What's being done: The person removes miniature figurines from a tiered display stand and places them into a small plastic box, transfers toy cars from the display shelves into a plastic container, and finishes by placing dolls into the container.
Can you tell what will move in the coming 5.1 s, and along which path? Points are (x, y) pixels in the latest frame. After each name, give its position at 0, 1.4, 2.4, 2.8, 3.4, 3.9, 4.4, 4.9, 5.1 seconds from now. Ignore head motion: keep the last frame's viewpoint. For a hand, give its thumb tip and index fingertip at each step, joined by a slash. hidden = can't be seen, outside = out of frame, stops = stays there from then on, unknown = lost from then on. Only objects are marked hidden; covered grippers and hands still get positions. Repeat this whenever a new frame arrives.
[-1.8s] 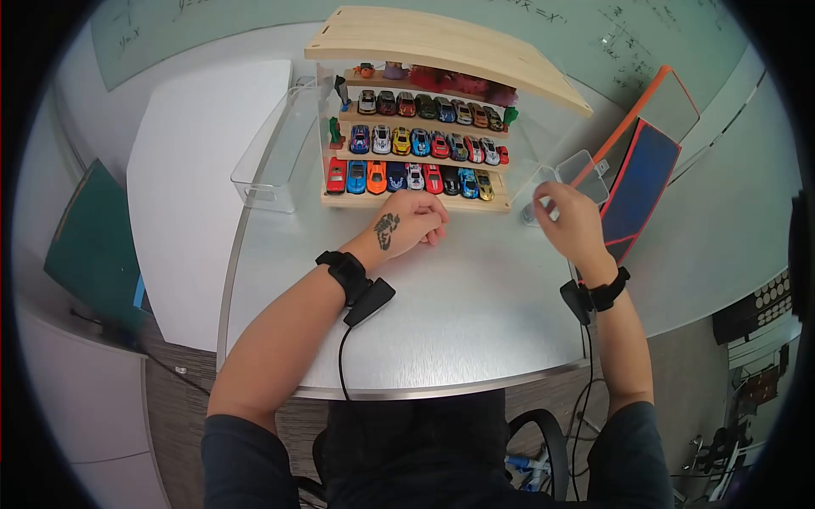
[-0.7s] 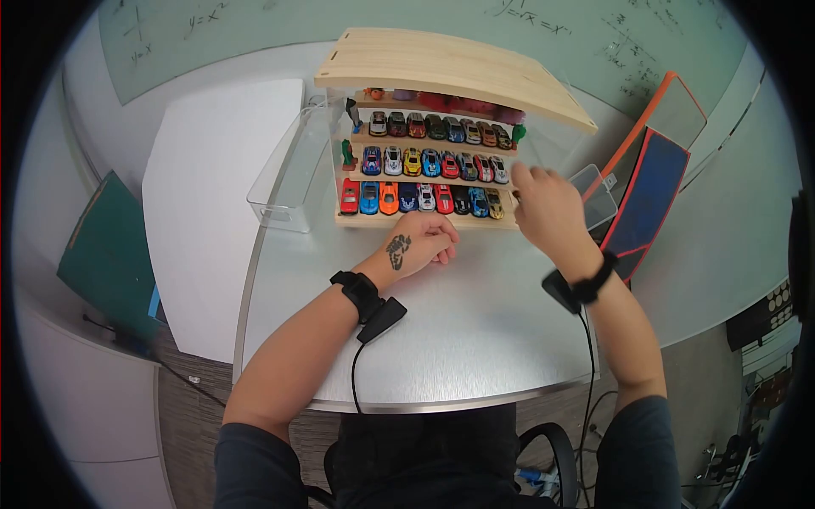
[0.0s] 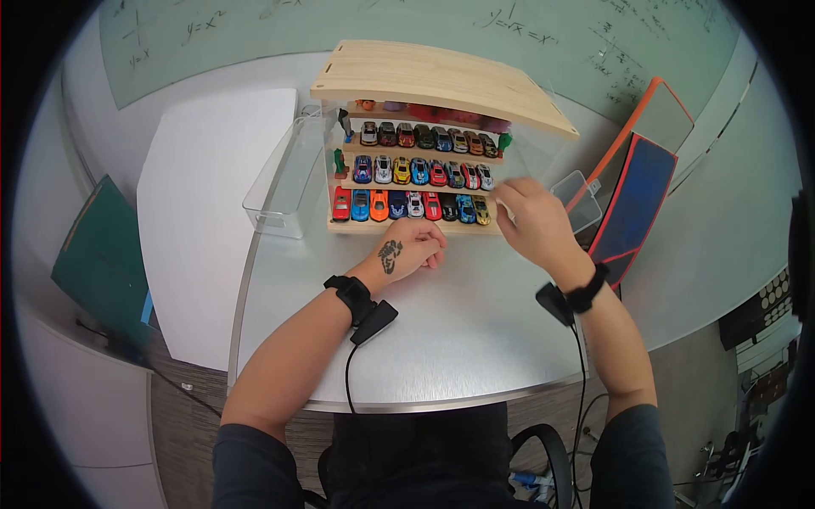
small red figurine: (494, 192) hidden (547, 227) stops
dark green figurine: (340, 163) (340, 163) (348, 166) (345, 166) (488, 267) (491, 264) (486, 269) stops
gray figurine with blue base: (345, 125) (345, 125) (345, 125) (345, 125) (345, 125) (399, 167) (463, 222) (477, 255) (476, 257)
left hand: (436, 244)/(444, 248) (434, 243)/(443, 247) (354, 200)/(361, 156) (350, 187)/(347, 178) (442, 230)/(445, 222) (374, 132)/(371, 112) (459, 216)/(458, 203) (373, 117)/(369, 113) (375, 106)/(364, 110)
right hand: (505, 203)/(500, 196) (538, 211)/(550, 214) (484, 250)/(480, 254) (479, 256)/(475, 262) (471, 271)/(463, 257) (476, 264)/(468, 258) (474, 270)/(481, 224) (471, 262)/(469, 251) (470, 263)/(469, 252)

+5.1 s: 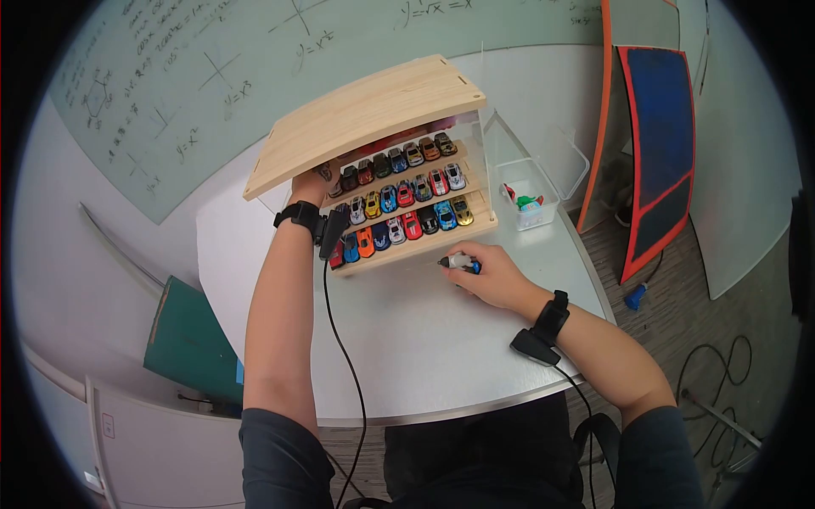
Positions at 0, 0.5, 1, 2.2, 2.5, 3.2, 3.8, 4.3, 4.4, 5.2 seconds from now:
purple doll figurine: (335, 157) (335, 157) (335, 157) (335, 157) (335, 157) hidden hidden (445, 258) (494, 239) (516, 192)
left hand: (330, 159)/(326, 166) (364, 199)/(356, 197) (441, 283)/(439, 270) (435, 282)/(438, 281) stops
right hand: (447, 273)/(447, 261) (448, 268)/(440, 245) (456, 264)/(448, 251) (503, 193)/(500, 181) (485, 199)/(491, 198) (340, 186)/(328, 163) (325, 179)/(327, 169) (447, 268)/(440, 252) (491, 256)/(486, 237) (524, 194)/(517, 192)

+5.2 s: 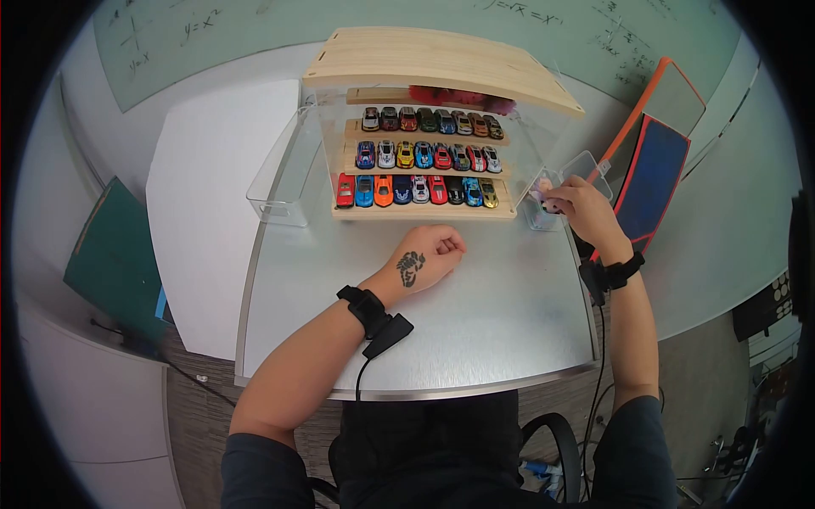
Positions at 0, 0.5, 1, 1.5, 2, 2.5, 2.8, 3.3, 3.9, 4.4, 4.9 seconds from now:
long clear plastic container: (287, 174) (287, 174) (287, 174) (277, 191) (341, 270) (434, 277) (441, 266) (443, 283) stops
large red toy car: (345, 190) (345, 190) (345, 190) (345, 190) (345, 190) (345, 190) (345, 190) (348, 193) (344, 186) (344, 193) (370, 228)
light blue toy car: (364, 190) (364, 190) (364, 190) (364, 190) (364, 190) (364, 190) (364, 190) (364, 190) (364, 191) (363, 195) (354, 204)
left hand: (457, 254)/(459, 253) (458, 254)/(459, 254) (370, 184)/(374, 181) (291, 234)/(284, 216) (429, 310)/(427, 280) (398, 232)/(398, 194) (370, 236)/(367, 225) (352, 191)/(359, 183) (363, 217)/(364, 189) (362, 218)/(365, 184) (347, 211)/(357, 194)
right hand: (558, 201)/(551, 196) (535, 202)/(526, 195) (487, 225)/(479, 193) (493, 223)/(485, 194) (492, 223)/(480, 212) (490, 253)/(467, 238) (511, 248)/(481, 223) (519, 256)/(489, 240) (518, 251)/(488, 227) (516, 250)/(486, 222) (515, 248)/(486, 220)

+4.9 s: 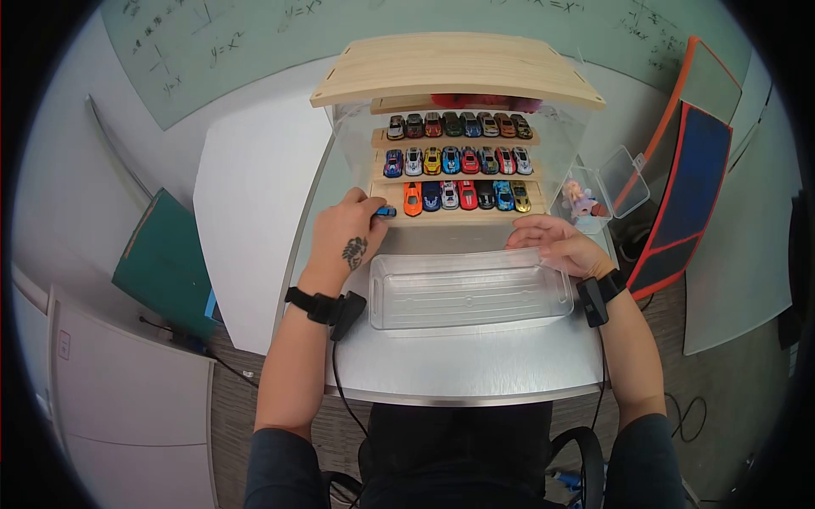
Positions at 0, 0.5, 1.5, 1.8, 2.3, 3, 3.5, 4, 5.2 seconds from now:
long clear plastic container: (471, 289) (482, 286) (484, 293) (486, 293) (485, 292) (490, 291) (473, 304) stops
large red toy car: (402, 235) (432, 278) (422, 302) stops
light blue toy car: (385, 211) (440, 308) (431, 331) stops
orange toy car: (413, 199) (413, 199) (413, 195) (412, 193) hidden hidden (457, 312) stops
navy toy car: (432, 196) (432, 196) (434, 196) (431, 202) (412, 193) (487, 299) (475, 321) stops
white patterned toy car: (450, 195) (450, 195) (450, 195) (450, 195) (450, 195) (450, 195) (450, 195) (445, 212) (474, 246)
small red toy car: (467, 195) (467, 195) (467, 195) (467, 195) (467, 195) (467, 195) (467, 195) (466, 200) (470, 234)
left hand: (374, 219)/(383, 202) (425, 309)/(451, 294) (421, 225)/(435, 198) (420, 226)/(428, 208) (392, 205)/(397, 192) (465, 304)/(481, 294) (387, 219)/(397, 225) (397, 223)/(401, 232) (401, 226)/(404, 234)
right hand: (542, 254)/(512, 225) (540, 253)/(510, 224) (559, 259)/(520, 221) (559, 259)/(519, 219) (557, 258)/(517, 219) (558, 257)/(515, 220) (533, 263)/(506, 245) (473, 229)/(440, 206) (478, 238)/(451, 218)

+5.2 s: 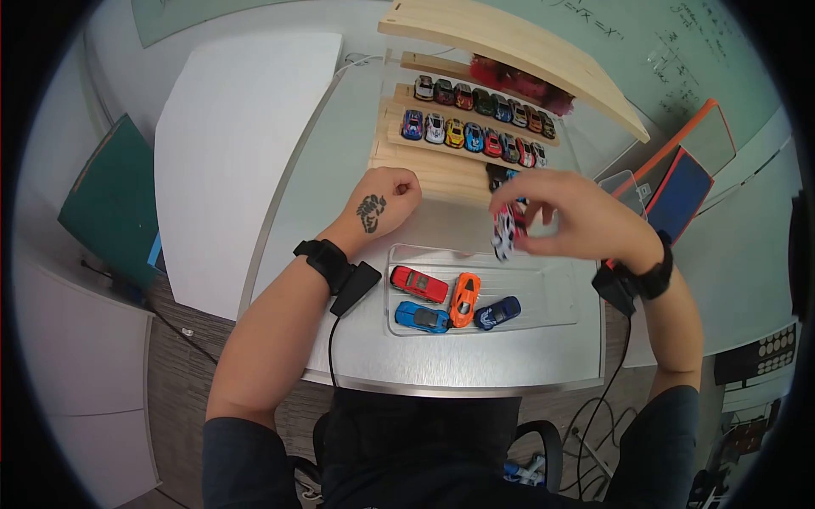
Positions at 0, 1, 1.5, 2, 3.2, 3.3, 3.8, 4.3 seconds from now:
white patterned toy car: (503, 234) (487, 301) stops
small red toy car: (518, 224) (544, 294) stops
black toy car: (497, 177) (494, 182) (484, 181) (477, 195) (515, 284) stops
blue and black toy car: (513, 177) (510, 200) (494, 210) (486, 215) (515, 318) stops
gold toy car: hidden hidden hidden hidden (527, 196) (521, 196) (433, 318) (415, 320)
right hand: (524, 230)/(503, 203) (525, 202)/(491, 181) (512, 208)/(481, 184) (493, 219)/(477, 183) (544, 202)/(528, 189) (539, 203)/(528, 194) (509, 254)/(501, 237) (540, 173)/(525, 145)

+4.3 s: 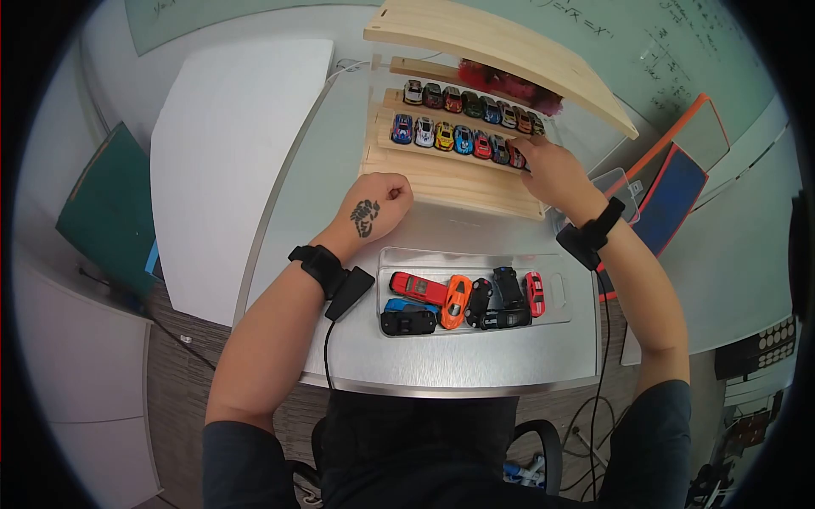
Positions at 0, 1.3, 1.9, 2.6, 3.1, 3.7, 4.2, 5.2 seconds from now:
red and white toy race car: (516, 154) (418, 323) stops
gray-green toy car: (499, 149) (497, 154) (490, 233) (484, 296) stops
red toy car with blue marks: (483, 144) (481, 146) (513, 213) (469, 324) stops
blue patterned toy race car: (463, 140) (463, 140) (463, 140) (462, 145) (488, 190) (515, 282) stops
yellow toy car: (443, 136) (443, 136) (443, 136) (444, 138) (506, 171) (539, 316) stops
blue-purple toy race car: (402, 129) (402, 129) (402, 129) (402, 129) (402, 129) (402, 129) (417, 145) (423, 297)
right hand: (530, 173)/(515, 146) (493, 166)/(479, 138) (521, 237)/(498, 213) (464, 161)/(447, 128) (504, 192)/(486, 168) (485, 184)/(460, 168) (425, 153)/(407, 133) (441, 124)/(415, 94)

